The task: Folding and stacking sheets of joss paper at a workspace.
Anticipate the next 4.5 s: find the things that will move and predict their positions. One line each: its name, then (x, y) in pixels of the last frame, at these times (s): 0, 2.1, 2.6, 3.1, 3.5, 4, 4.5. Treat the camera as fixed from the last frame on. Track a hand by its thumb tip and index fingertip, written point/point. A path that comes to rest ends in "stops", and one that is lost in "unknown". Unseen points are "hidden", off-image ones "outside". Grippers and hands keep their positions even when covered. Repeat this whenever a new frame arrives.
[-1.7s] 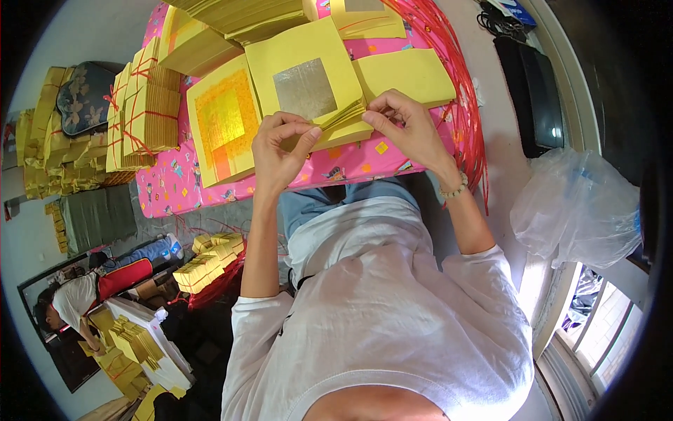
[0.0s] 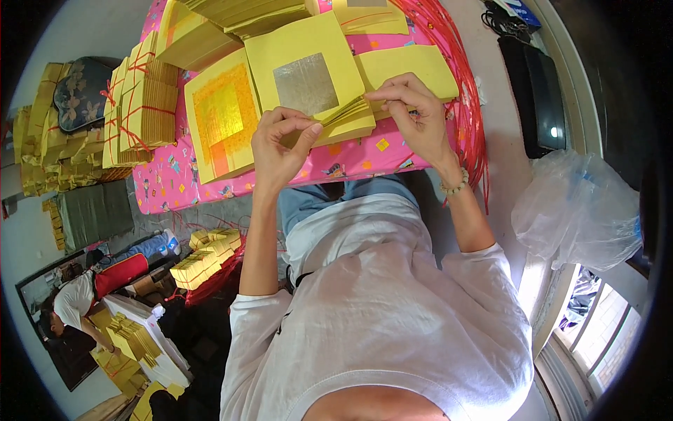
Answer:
batch of yellow joss paper with silver foil: (306, 78) (305, 78) (306, 78) (305, 77) (301, 76) (300, 58) (317, 61)
right hand: (388, 101)/(372, 95) (388, 102)/(370, 97) (389, 107)/(374, 100) (386, 105)/(374, 103) (378, 93)/(370, 71) (359, 63)/(356, 50) (323, 63)/(326, 37)

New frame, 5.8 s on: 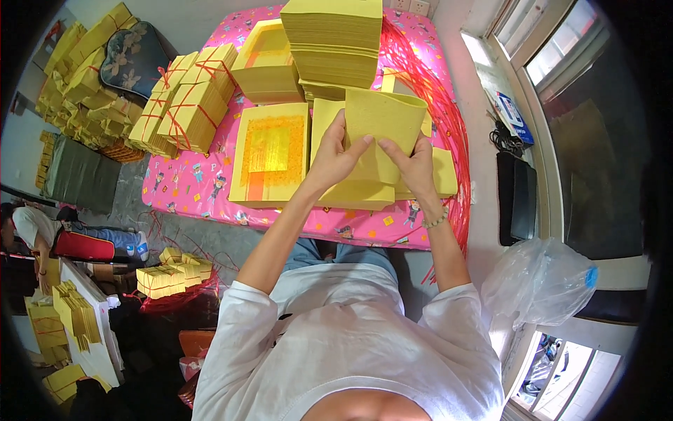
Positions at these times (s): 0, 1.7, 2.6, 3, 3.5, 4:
batch of yellow joss paper with silver foil: (381, 134) (383, 147) (388, 168) (402, 153) (426, 155) (428, 162)
left hand: (372, 137)/(368, 110) (375, 148)/(367, 114) (379, 159)/(380, 134) (395, 144)/(395, 123) (421, 143)/(423, 123) (428, 154)/(425, 134)
right hand: (380, 142)/(387, 122) (398, 131)/(392, 122) (406, 164)/(398, 162) (411, 180)/(402, 179) (439, 178)/(433, 172) (444, 170)/(456, 171)

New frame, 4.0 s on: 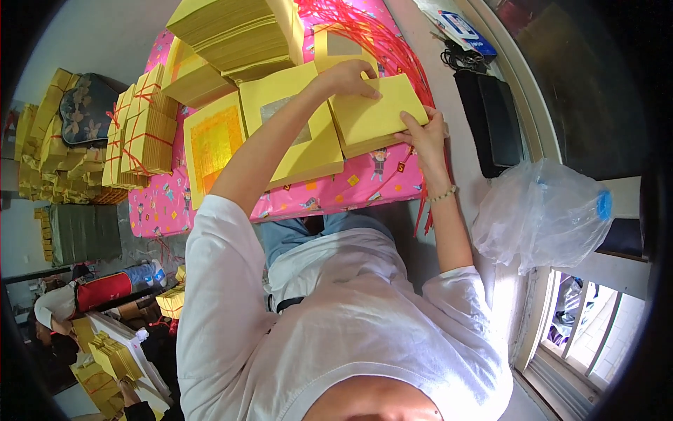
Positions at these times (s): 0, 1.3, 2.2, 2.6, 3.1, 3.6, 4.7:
batch of yellow joss paper with silver foil: (381, 107) (370, 128) (361, 117) stops
left hand: (379, 99)/(373, 79) (372, 117)/(370, 96) (301, 176)/(292, 153) (299, 168)/(290, 163) (296, 162)/(290, 162) stops
right hand: (402, 111)/(418, 108) (370, 144)/(378, 119) (345, 162)/(341, 144) (340, 146)/(344, 143) (339, 142)/(342, 141) (335, 140)/(342, 137) (349, 153)/(356, 145)

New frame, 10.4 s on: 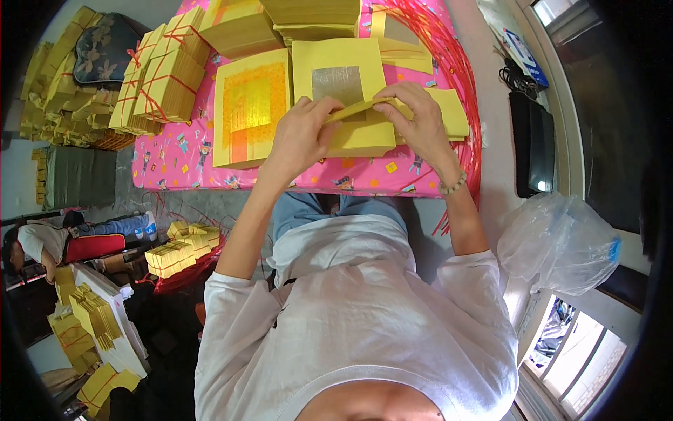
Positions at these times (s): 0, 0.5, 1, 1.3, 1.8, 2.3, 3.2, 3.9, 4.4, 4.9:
batch of yellow joss paper with silver foil: (339, 84) (357, 84) (351, 66) (355, 62) (342, 64) (348, 71) (351, 79) (349, 80) (361, 97) (359, 104)
left hand: (341, 124)/(338, 110) (338, 104)/(341, 80) (334, 81)/(318, 60) (340, 76)/(320, 51) (319, 55)/(325, 42) (327, 65)/(332, 49) (335, 69)/(332, 48) (335, 68)/(335, 56) (346, 88)/(337, 59) (340, 89)/(338, 64)
right hand: (380, 108)/(382, 97) (362, 112)/(365, 69) (350, 89)/(360, 56) (349, 80)/(358, 54) (343, 62)/(346, 48) (354, 70)/(354, 54) (366, 61)/(359, 56) (361, 56)/(352, 57) (384, 55)/(371, 52) (383, 87)/(374, 91)

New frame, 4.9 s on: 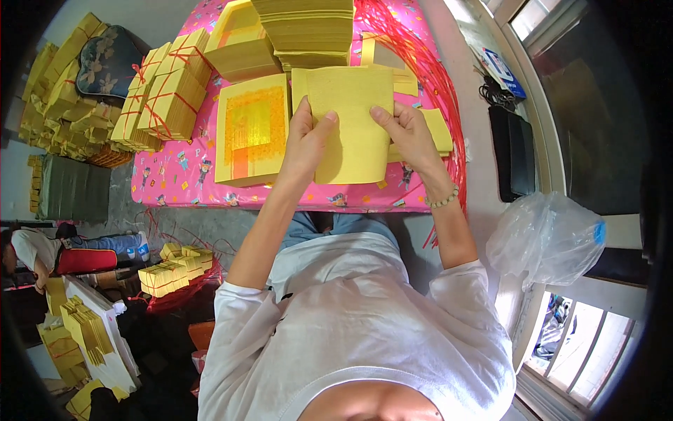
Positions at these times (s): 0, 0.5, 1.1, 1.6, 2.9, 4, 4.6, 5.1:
batch of yellow joss paper with silver foil: (351, 124) (351, 118) (344, 109) (366, 137) (406, 134) (417, 126) stops
left hand: (335, 111)/(332, 88) (339, 105)/(339, 91) (331, 98)/(327, 81) (355, 119)/(352, 95) (386, 121)/(390, 104) (353, 167)/(351, 145) (352, 163)/(346, 157) (349, 159)/(345, 156)
right hand: (373, 108)/(364, 113) (373, 123)/(365, 126) (376, 142)/(369, 139) (400, 116)/(394, 114) (436, 141)/(439, 143) (388, 161)/(390, 146) (384, 153)/(385, 149) (382, 151)/(384, 151)

